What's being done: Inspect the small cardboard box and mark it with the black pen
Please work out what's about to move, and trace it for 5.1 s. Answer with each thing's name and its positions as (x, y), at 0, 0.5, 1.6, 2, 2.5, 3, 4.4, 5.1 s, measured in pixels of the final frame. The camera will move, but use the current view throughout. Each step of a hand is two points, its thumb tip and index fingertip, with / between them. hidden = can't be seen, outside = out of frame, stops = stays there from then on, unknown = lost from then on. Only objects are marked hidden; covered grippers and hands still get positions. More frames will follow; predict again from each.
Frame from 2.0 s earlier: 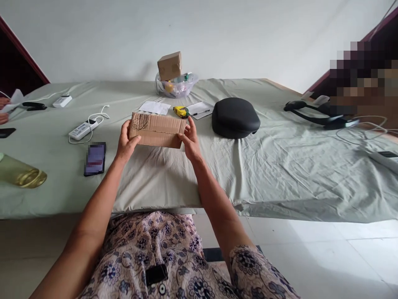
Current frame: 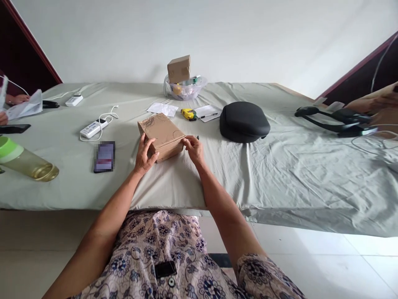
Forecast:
small taped cardboard box: (162, 136) (160, 135) (161, 132) (168, 127) (165, 128) (159, 129) (168, 128) (166, 127)
left hand: (159, 152)/(154, 140) (151, 148)/(148, 137) (146, 134)/(136, 126) (159, 142)/(155, 133) (156, 142)/(151, 138) (150, 140)/(149, 142) (165, 145)/(147, 130) (154, 146)/(147, 129)
right hand: (183, 137)/(182, 140) (179, 141)/(177, 143) (176, 142)/(176, 142) (184, 138)/(183, 133) (175, 143)/(180, 129) (170, 153)/(170, 139) (171, 146)/(175, 140) (192, 134)/(192, 136)

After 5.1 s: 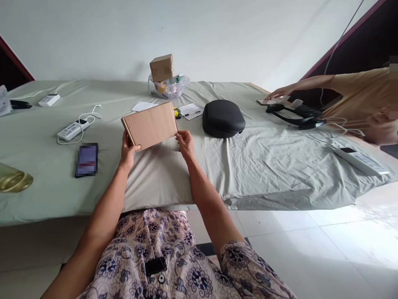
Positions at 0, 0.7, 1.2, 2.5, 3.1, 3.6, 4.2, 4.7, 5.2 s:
small taped cardboard box: (150, 126) (147, 133) (150, 134) (145, 131) (150, 131) (148, 134) (141, 129) (145, 128) (148, 129)
left hand: (139, 146)/(131, 129) (132, 146)/(126, 134) (140, 141)/(123, 135) (146, 146)/(139, 132) (152, 148)/(147, 136) (146, 146)/(143, 134) (128, 141)/(125, 131) (128, 139)/(126, 133) (131, 138)/(130, 140)
right hand: (175, 133)/(176, 134) (167, 137)/(169, 136) (161, 140)/(172, 130) (152, 150)/(146, 142) (163, 138)/(162, 135) (170, 136)/(166, 137) (161, 141)/(160, 139) (152, 151)/(166, 127) (153, 153)/(166, 127)

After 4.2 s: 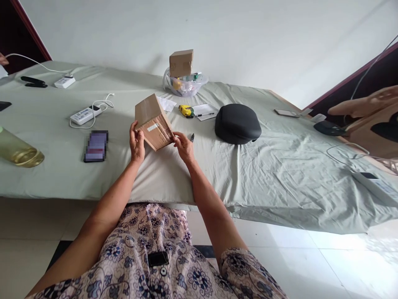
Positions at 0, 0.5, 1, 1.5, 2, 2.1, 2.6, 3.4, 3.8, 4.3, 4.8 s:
small taped cardboard box: (154, 122) (158, 122) (160, 122) (164, 126) (163, 127) (163, 127) (160, 128) (156, 126) (156, 126) (156, 126) hidden
black marker pen: (192, 139) (192, 139) (192, 139) (192, 139) (192, 139) (192, 139) (190, 137) (187, 136) (187, 135) (175, 148) (173, 144)
left hand: (140, 132)/(137, 122) (140, 131)/(137, 124) (143, 130)/(140, 131) (150, 134)/(144, 132) (153, 135)/(147, 133) (153, 135)/(147, 133) (151, 134)/(146, 133) (148, 134)/(141, 131) stops
right hand: (173, 137)/(171, 135) (162, 146)/(179, 123) (161, 148)/(179, 123) (169, 139)/(178, 128) (170, 135)/(174, 130) (170, 135)/(174, 130) (180, 133)/(180, 127) (187, 137)/(184, 133) (182, 138)/(182, 134) (166, 143)/(168, 146) (168, 145)/(166, 139)

